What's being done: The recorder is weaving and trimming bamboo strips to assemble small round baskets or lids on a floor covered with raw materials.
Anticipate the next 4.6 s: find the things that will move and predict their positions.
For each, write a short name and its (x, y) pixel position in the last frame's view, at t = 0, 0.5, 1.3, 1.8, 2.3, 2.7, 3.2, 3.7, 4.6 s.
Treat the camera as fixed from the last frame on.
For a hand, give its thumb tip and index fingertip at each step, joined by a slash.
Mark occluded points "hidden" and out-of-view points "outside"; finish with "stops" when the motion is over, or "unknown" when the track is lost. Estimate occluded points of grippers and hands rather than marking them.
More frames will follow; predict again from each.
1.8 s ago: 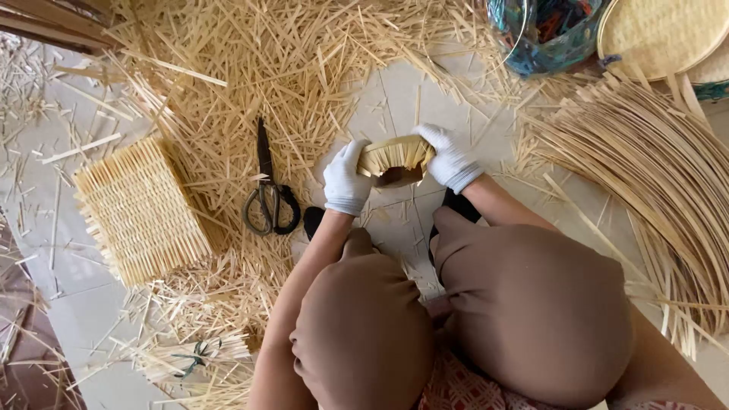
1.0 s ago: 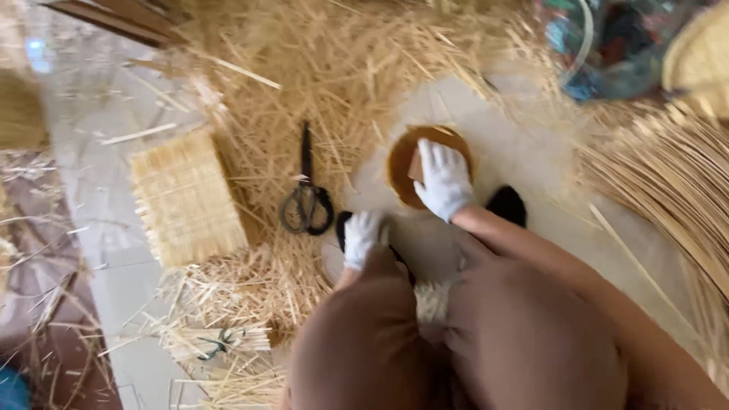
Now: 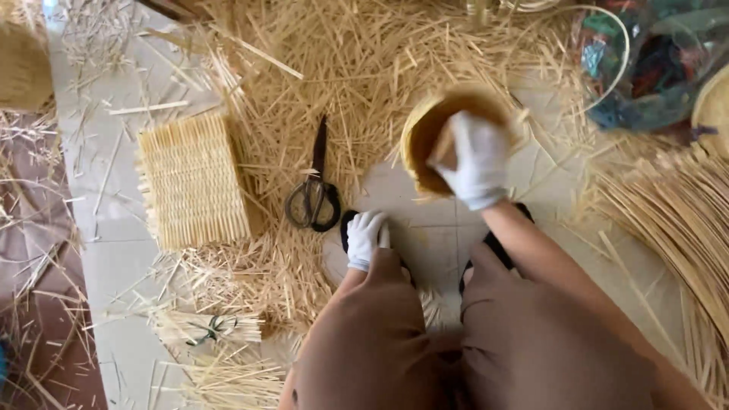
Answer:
round woven bamboo tray: (453, 141) (447, 162) (430, 171) (424, 148) (448, 161) (446, 159) (456, 149) (446, 150) (447, 153)
wooden disc mold with block handle: (453, 143) (447, 162) (438, 152) (417, 137) (438, 153) (433, 148) (440, 141) (432, 143) (432, 145)
large black scissors: (316, 178) (321, 183) (332, 232) (363, 182) (368, 194) (366, 191) (363, 179) (362, 183) (355, 179)
left hand: (385, 225)/(387, 215) (321, 216)/(306, 200) (330, 240)/(321, 235) (397, 202)/(384, 202) (392, 219)/(382, 217) (394, 218)/(384, 215) (392, 206)/(380, 194) (388, 212)/(381, 215) (376, 208)/(368, 219)
right hand: (431, 166)/(456, 116) (490, 209)/(476, 180) (466, 161)/(456, 140) (460, 157)/(432, 137) (463, 173)/(467, 124) (458, 169)/(456, 126) (467, 163)/(487, 93) (451, 166)/(465, 96) (457, 168)/(474, 107)

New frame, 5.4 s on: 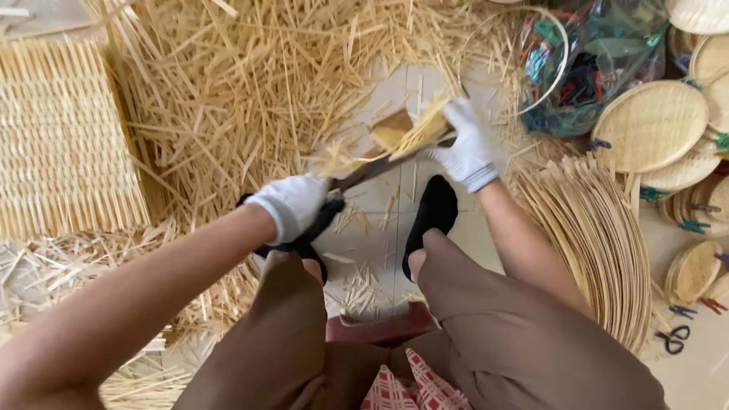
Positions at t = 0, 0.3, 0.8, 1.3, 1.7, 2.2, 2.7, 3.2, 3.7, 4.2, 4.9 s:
round woven bamboo tray: (408, 140) (405, 142) (403, 151) (407, 148) (406, 148) (408, 146) (403, 151) (402, 149) (405, 149) (402, 149) (421, 150)
wooden disc mold with block handle: (394, 129) (391, 132) (390, 141) (393, 139) (392, 137) (393, 135) (394, 137) (395, 134) (399, 136) (395, 140) (412, 149)
large black scissors: (341, 186) (334, 192) (339, 195) (333, 198) (345, 190) (351, 184) (335, 195) (328, 193) (321, 185) (308, 185) (227, 135)
left hand: (329, 207)/(312, 202) (326, 209)/(315, 206) (324, 206)/(323, 196) (319, 215)/(308, 207) (319, 201)/(324, 184) (330, 200)/(330, 183) (322, 213)/(311, 197) (312, 213)/(298, 204) (319, 204)/(303, 201) (309, 191)/(309, 215) (226, 154)/(199, 155)
right hand: (416, 156)/(437, 99) (411, 165)/(431, 110) (412, 168)/(427, 126) (418, 168)/(430, 119) (422, 167)/(423, 123) (417, 156)/(434, 122) (415, 164)/(425, 127) (414, 161)/(435, 124) (406, 170)/(433, 129) (399, 170)/(429, 123) (446, 174)/(442, 134)

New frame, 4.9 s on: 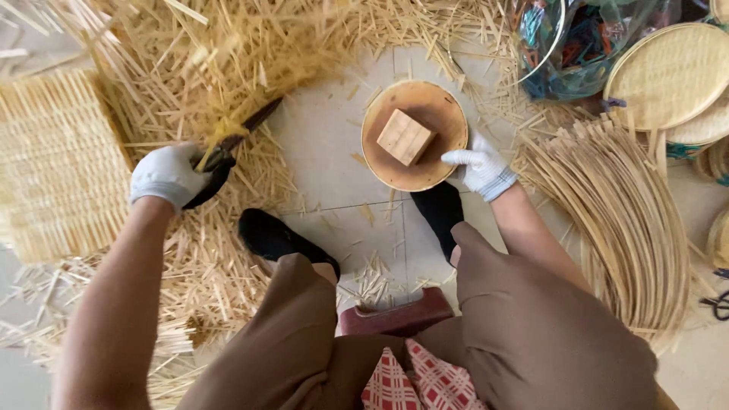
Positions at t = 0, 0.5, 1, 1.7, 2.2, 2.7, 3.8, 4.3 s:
round woven bamboo tray: (415, 137) (405, 134) (392, 155) (383, 158) (387, 165) (387, 162) (382, 167) (409, 148)
wooden disc mold with block handle: (412, 136) (398, 136) (380, 163) (376, 166) (386, 169) (385, 163) (246, 59) (246, 59)
large black scissors: (226, 146) (213, 138) stops
left hand: (228, 164)/(205, 168) (228, 164)/(196, 162) (369, 127)/(369, 121) (370, 117)/(365, 129) (401, 160)/(381, 112) (406, 182)/(408, 167) (352, 131)/(351, 126) (347, 126)/(340, 131)
right hand: (448, 157)/(441, 116) (434, 158)/(426, 129) (405, 149)/(399, 137) (399, 126)/(393, 137) (413, 126)/(407, 125) (406, 127)/(405, 128) (367, 125)/(365, 125) (441, 112)/(436, 107)

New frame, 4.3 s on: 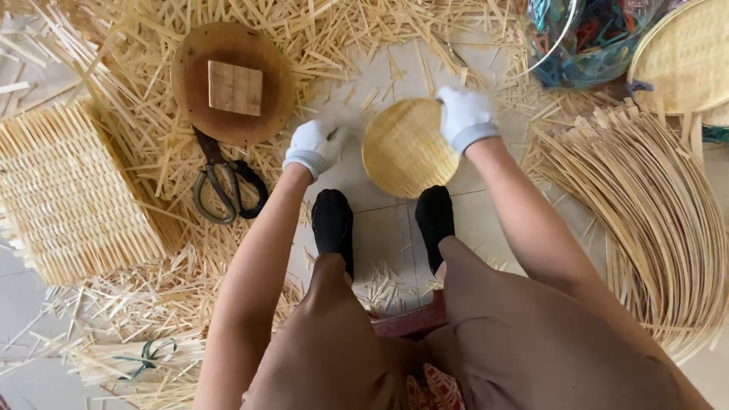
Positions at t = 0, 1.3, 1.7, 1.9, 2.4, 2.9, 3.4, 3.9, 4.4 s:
round woven bamboo tray: (410, 147) (385, 174) (384, 154) (386, 169) (390, 154) (392, 150) (394, 152) (393, 153) (389, 160)
left hand: (345, 131)/(340, 135) (358, 133)/(355, 128) (347, 126)/(346, 128) (353, 133)/(346, 130) (351, 126)/(348, 123) (346, 140)/(335, 142) (349, 142)/(339, 142) (356, 140)/(342, 131) (349, 144)/(344, 139)
right hand: (443, 104)/(438, 100) (385, 127)/(386, 123) (424, 132)/(429, 126) (396, 123)/(399, 120) (403, 113)/(410, 109) (622, 194)/(643, 186) (617, 204)/(632, 191) (592, 153)/(584, 149) (424, 113)/(424, 109)

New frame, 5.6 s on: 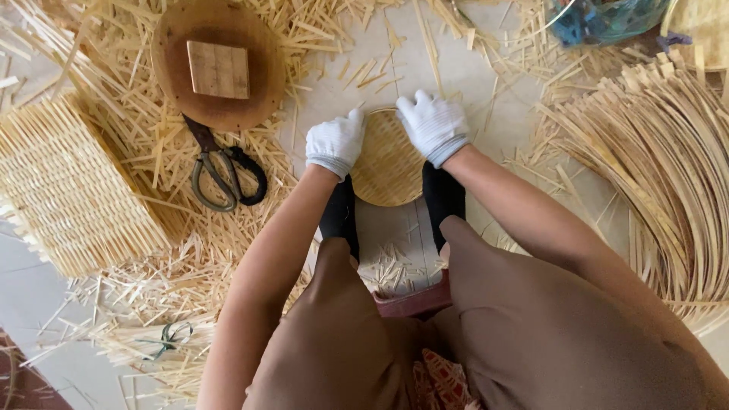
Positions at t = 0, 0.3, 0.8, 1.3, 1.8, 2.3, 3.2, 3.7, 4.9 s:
long thin bamboo strip: (449, 118) (457, 128) (470, 144) (471, 149) (463, 147) (422, 120) (450, 63) (431, 107) (364, 105)
red clothespin: hidden hidden hidden hidden (519, 42) (409, 95) (351, 156) (352, 169) (360, 196)
left hand: (362, 123)/(355, 120) (355, 127)/(357, 119) (355, 128)/(355, 122) (355, 132)/(357, 124) (356, 131)/(360, 126) (356, 131)/(360, 122) (354, 121)/(347, 115) (359, 140)/(353, 125) (343, 130)/(333, 124)
right hand: (398, 115)/(404, 110) (403, 112)/(399, 107) outside (612, 1)/outside (513, 38)/(518, 32) (396, 107)/(406, 87) (385, 93)/(390, 96) (452, 112)/(459, 109) (387, 100)/(384, 97)

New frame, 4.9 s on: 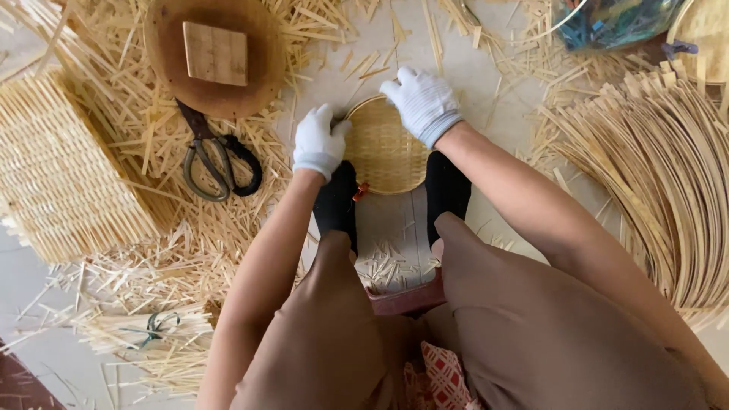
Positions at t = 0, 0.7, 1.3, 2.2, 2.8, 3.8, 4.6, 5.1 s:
round woven bamboo tray: (386, 145) (386, 142) (391, 147) (387, 149) (392, 138) (386, 150) (391, 153) (388, 160)
long thin bamboo strip: (370, 99) (371, 94) (362, 106) (380, 102) (362, 101) (370, 195) (382, 201) (386, 208)
red clothespin: (361, 191) (363, 188) (402, 204) (405, 199) (448, 141) hidden hidden hidden
left hand: (347, 123)/(337, 117) (360, 101)/(355, 91) (343, 133)/(340, 129) (364, 111)/(363, 106) (346, 131)/(340, 115) (378, 102)/(368, 90) (355, 123)/(356, 115) (354, 134)/(345, 131)
right hand: (394, 95)/(390, 92) (399, 94)/(396, 87) (415, 79)/(431, 79) (413, 110)/(419, 106) (415, 75)/(415, 79) (407, 103)/(408, 98) (407, 102)/(408, 99) (393, 116)/(393, 110)

